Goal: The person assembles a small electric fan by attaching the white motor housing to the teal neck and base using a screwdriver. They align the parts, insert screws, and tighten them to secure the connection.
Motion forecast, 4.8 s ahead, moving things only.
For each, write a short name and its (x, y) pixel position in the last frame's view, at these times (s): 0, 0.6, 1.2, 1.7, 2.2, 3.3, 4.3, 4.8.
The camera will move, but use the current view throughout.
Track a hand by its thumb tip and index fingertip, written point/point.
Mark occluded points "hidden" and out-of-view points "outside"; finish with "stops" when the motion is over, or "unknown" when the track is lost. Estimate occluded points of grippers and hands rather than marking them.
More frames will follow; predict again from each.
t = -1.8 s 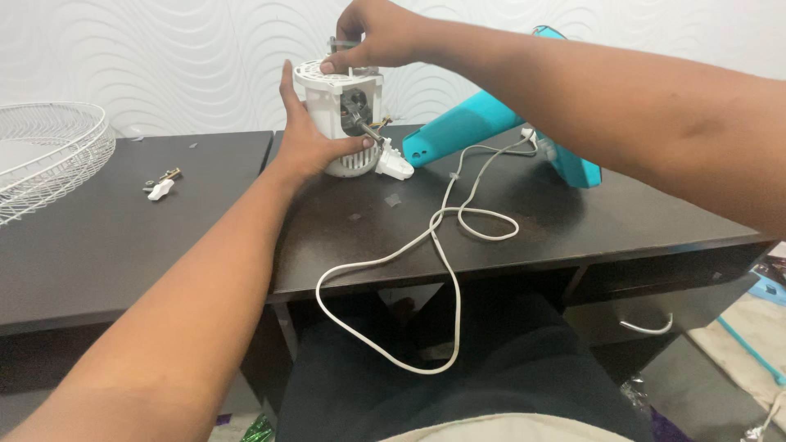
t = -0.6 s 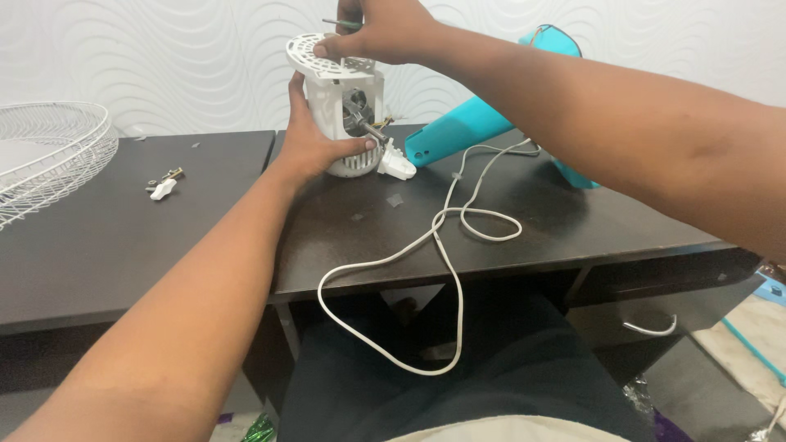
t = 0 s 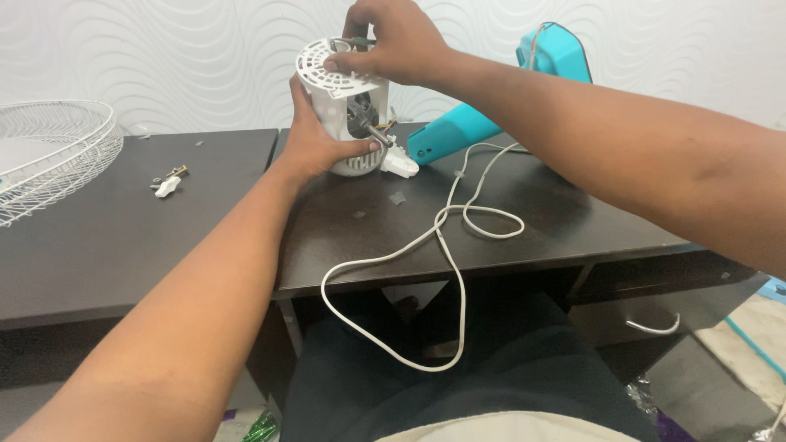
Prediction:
white perforated motor cover: (336, 68) (372, 23) (397, 70) (397, 65) (357, 22) (342, 66) (339, 61) (344, 69)
green screwdriver: (354, 42) (402, 36) (440, 60) (443, 55) (391, 30) (348, 27) (344, 19) (345, 32)
left hand: (375, 148)/(315, 67) (381, 148)/(308, 55) (355, 57)/(346, 55) (354, 49)/(339, 44) (351, 51)/(338, 53) (375, 132)/(317, 71) (368, 140)/(312, 71) (367, 140)/(313, 75)
right hand: (332, 67)/(356, 43) (379, 18)/(399, 21) (404, 61)/(411, 83) (403, 54)/(413, 78) (362, 18)/(382, 14) (340, 62)/(348, 46) (339, 60)/(342, 33) (345, 68)/(346, 43)

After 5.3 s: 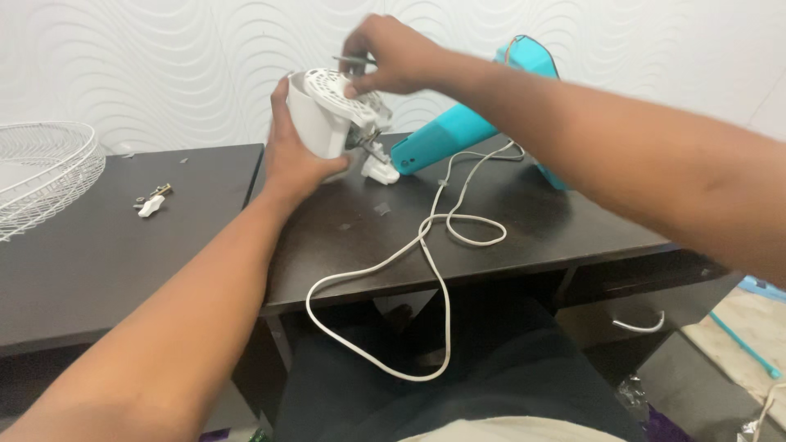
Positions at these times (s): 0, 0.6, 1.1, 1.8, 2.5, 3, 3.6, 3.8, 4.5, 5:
white fan motor housing: (323, 129) (328, 131) (312, 144) (297, 154) (296, 149) (296, 149) (294, 146) (292, 147) stops
white perforated motor cover: (343, 96) (371, 147) (348, 138) (347, 125) (352, 128) (349, 126) (343, 124) (341, 127) (330, 152) (329, 149)
green screwdriver: (356, 60) (402, 140) (380, 133) (377, 116) (383, 119) (378, 117) (373, 118) (370, 123) (364, 157) (362, 168)
left hand: (350, 158)/(287, 74) (312, 164)/(355, 103) (325, 191)/(307, 94) (331, 175)/(339, 106) (326, 173)/(343, 107) (326, 171)/(341, 107) (327, 169)/(339, 109) (329, 175)/(336, 104) (336, 181)/(318, 116) (339, 191)/(307, 105)
right hand: (355, 95)/(351, 72) (379, 159)/(383, 138) (360, 149)/(355, 126) (357, 135)/(350, 112) (360, 135)/(359, 112) (356, 134)/(352, 109) (351, 136)/(347, 111) (345, 141)/(342, 116) (339, 175)/(326, 120) (337, 213)/(323, 121)

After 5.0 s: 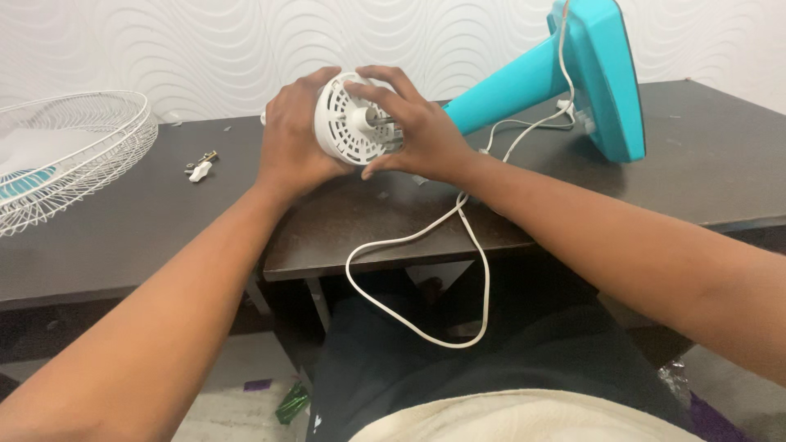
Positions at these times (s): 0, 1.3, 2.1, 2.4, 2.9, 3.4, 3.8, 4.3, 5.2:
white fan motor housing: (319, 123) (349, 130) (345, 132) (345, 131) (356, 137) (367, 140) (362, 146) (366, 150) (370, 142)
white perforated motor cover: (356, 119) (339, 68) (336, 73) (336, 70) (352, 77) (396, 110) (405, 128) (396, 115) (384, 100)
green screwdriver: (391, 139) (387, 29) (385, 35) (395, 47) (430, 52) (450, 104) (438, 135) (429, 115) (416, 96)
left hand: (367, 163)/(334, 71) (377, 129)/(309, 49) (377, 137)/(299, 55) (376, 134)/(296, 55) (384, 146)/(288, 41) (404, 172)/(344, 59) (410, 188)/(370, 75) (405, 179)/(363, 77) (406, 160)/(339, 53)
right hand: (365, 186)/(350, 89) (382, 94)/(350, 30) (379, 107)/(348, 60) (369, 99)/(352, 50) (395, 116)/(394, 63) (427, 175)/(402, 53) (403, 202)/(402, 66) (413, 182)/(380, 55) (416, 170)/(362, 54)

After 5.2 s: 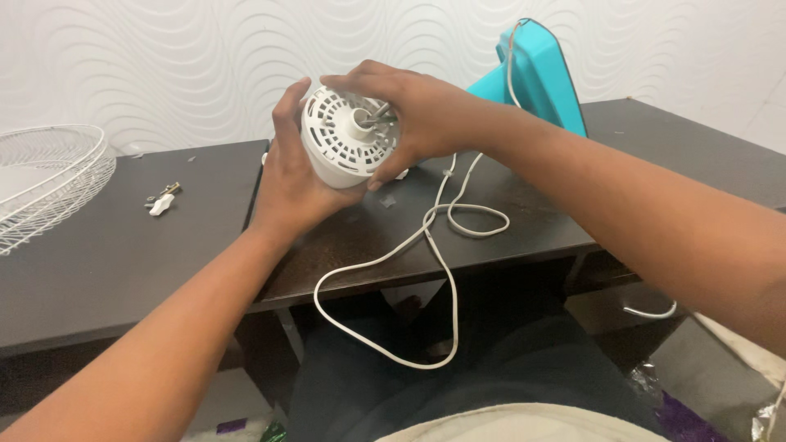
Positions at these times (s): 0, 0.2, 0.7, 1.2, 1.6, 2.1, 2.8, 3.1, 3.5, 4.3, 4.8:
white fan motor housing: (338, 166) (332, 166) (329, 164) (322, 163) (320, 165) (317, 160) (328, 153) (327, 152) (331, 153) (336, 152) (330, 159)
white perforated motor cover: (350, 125) (345, 126) (339, 127) (326, 119) (323, 117) (315, 113) (322, 102) (325, 104) (329, 103) (337, 103) (334, 114)
green screwdriver: (381, 120) (377, 117) (371, 112) (355, 100) (352, 99) (344, 91) (356, 87) (364, 100) (369, 102) (376, 103) (374, 119)
left hand: (375, 182)/(304, 82) (375, 177)/(305, 83) (371, 166)/(300, 96) (365, 163)/(289, 94) (364, 162)/(284, 95) (353, 162)/(280, 86) (367, 172)/(287, 90) (364, 171)/(287, 93) (362, 171)/(289, 91) (362, 174)/(295, 90) (364, 165)/(287, 86)
right hand: (385, 191)/(326, 82) (382, 188)/(320, 80) (379, 184)/(310, 83) (361, 177)/(303, 90) (363, 173)/(300, 95) (348, 162)/(313, 87) (345, 153)/(342, 86) (348, 160)/(337, 82) (348, 158)/(344, 85) (361, 158)/(360, 90) (351, 179)/(345, 108)

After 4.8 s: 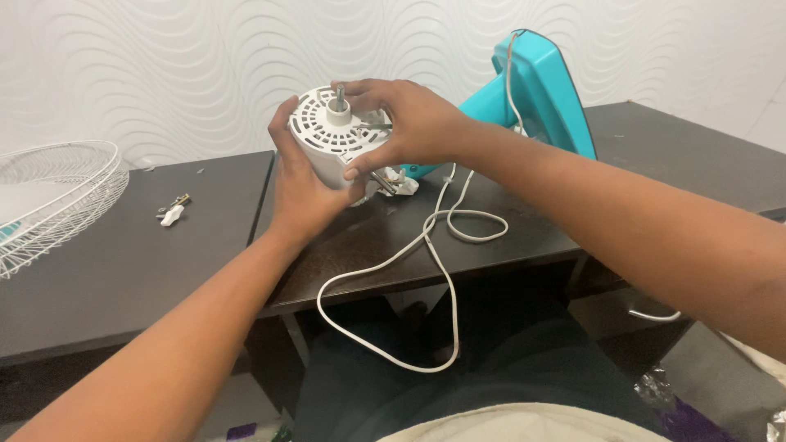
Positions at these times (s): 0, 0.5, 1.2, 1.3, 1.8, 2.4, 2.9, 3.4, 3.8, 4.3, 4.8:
white fan motor housing: (335, 166) (338, 167) (347, 168) (342, 168) (332, 164) (352, 179) (354, 177) (353, 177) (341, 164) (340, 146) (339, 145)
white perforated motor cover: (339, 123) (344, 122) (351, 125) (346, 125) (327, 119) (366, 140) (365, 137) (365, 136) (344, 125) (330, 96) (331, 96)
green screwdriver: (377, 126) (386, 130) (395, 67) (389, 66) (360, 60) (404, 96) (412, 86) (398, 72) (385, 76) (385, 108) (385, 111)
left hand: (369, 171)/(293, 98) (371, 178)/(299, 102) (371, 186)/(312, 115) (370, 183)/(310, 115) (363, 174)/(291, 118) (378, 197)/(330, 129) (375, 196)/(332, 127) (371, 199)/(328, 125) (360, 189)/(308, 118) (331, 118)/(295, 86) (335, 118)/(289, 70)
right hand: (356, 185)/(349, 117) (360, 185)/(350, 117) (377, 33)/(366, 73) (375, 27)/(368, 77) (372, 77)/(354, 63) (405, 102)/(398, 98) (395, 100)/(391, 93) (389, 91)/(384, 86) (378, 85)/(369, 81) (358, 108)/(345, 100) (347, 126)/(340, 95)

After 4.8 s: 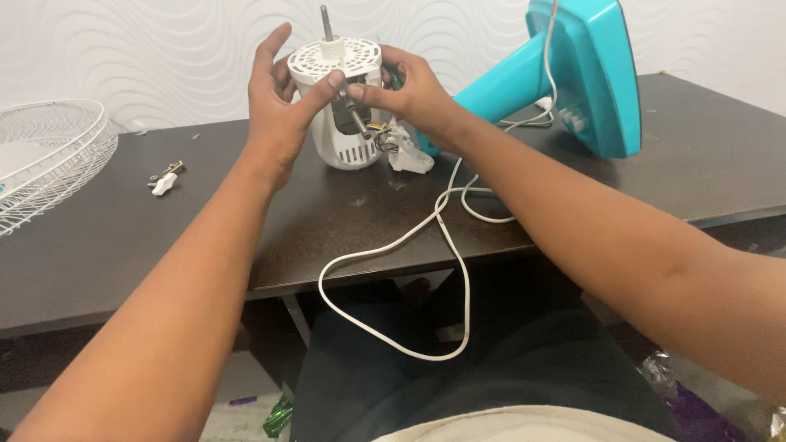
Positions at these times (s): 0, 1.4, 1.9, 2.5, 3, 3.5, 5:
white fan motor housing: (341, 115) (325, 114) stops
white perforated motor cover: (334, 59) (320, 59) (310, 57) stops
green screwdriver: (393, 79) (376, 53) outside (323, 29) (313, 25) (308, 7) (371, 49)
left hand: (338, 84)/(288, 28) (334, 85)/(283, 37) (331, 76)/(275, 52) (334, 76)/(276, 55) (332, 75)/(273, 54) (333, 78)/(278, 57) (328, 105)/(277, 59)
right hand: (351, 93)/(344, 59) (357, 92)/(355, 25) (388, 8)/(389, 4) (323, 8)/(326, 21) (309, 9)/(314, 24) (302, 6)/(306, 15) (350, 54)/(354, 55)

